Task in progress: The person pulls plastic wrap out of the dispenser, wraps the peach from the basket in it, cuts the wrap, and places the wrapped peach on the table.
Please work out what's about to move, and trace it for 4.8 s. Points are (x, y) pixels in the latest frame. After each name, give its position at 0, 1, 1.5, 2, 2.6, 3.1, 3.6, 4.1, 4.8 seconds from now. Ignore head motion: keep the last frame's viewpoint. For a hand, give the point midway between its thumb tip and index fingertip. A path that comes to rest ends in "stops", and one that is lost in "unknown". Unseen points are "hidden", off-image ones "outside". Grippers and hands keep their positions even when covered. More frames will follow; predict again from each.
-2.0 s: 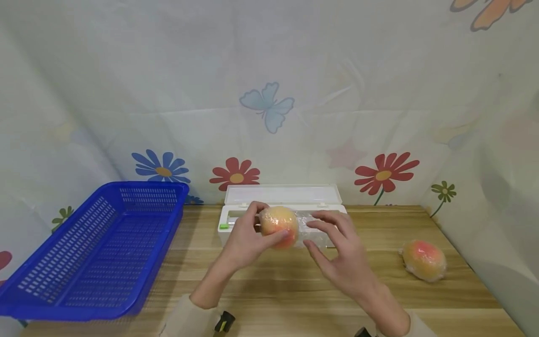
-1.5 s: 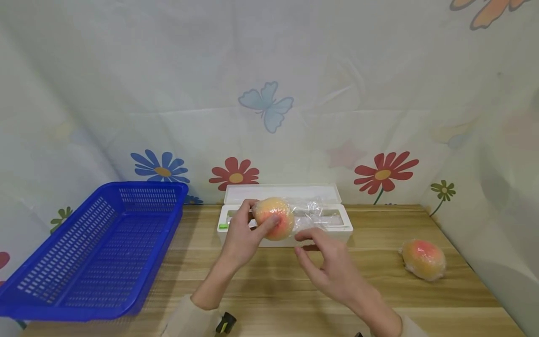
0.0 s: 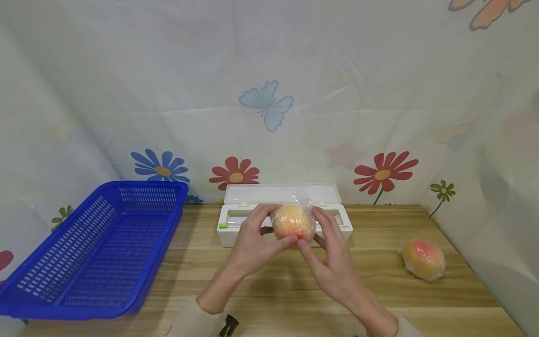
peach in plastic wrap: (293, 225) (302, 238) (301, 232) (301, 229) (300, 229) (301, 224) (304, 233) (305, 227) (295, 223)
left hand: (296, 221) (306, 232) (302, 228) (294, 216) (300, 221) (293, 213) (295, 219) (294, 214) (291, 212)
right hand: (306, 222) (299, 231) (303, 228) (306, 226) (307, 227) (310, 222) (303, 237) (308, 225) (307, 227)

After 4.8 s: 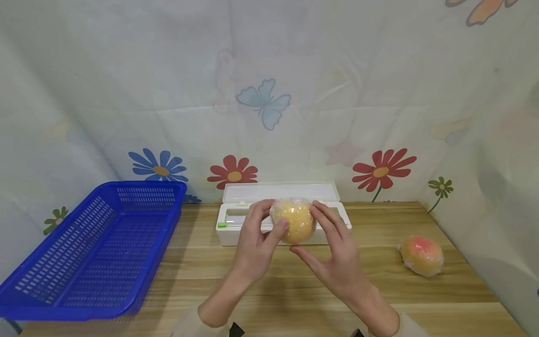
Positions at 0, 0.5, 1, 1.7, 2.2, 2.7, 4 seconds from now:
peach in plastic wrap: (294, 221) (297, 225) (301, 228) (301, 228) (300, 237) (291, 227) (302, 227)
left hand: (290, 211) (293, 211) (305, 221) (307, 225) (309, 233) (300, 223) (303, 219)
right hand: (306, 225) (303, 227) (307, 230) (307, 232) (305, 240) (305, 227) (304, 227)

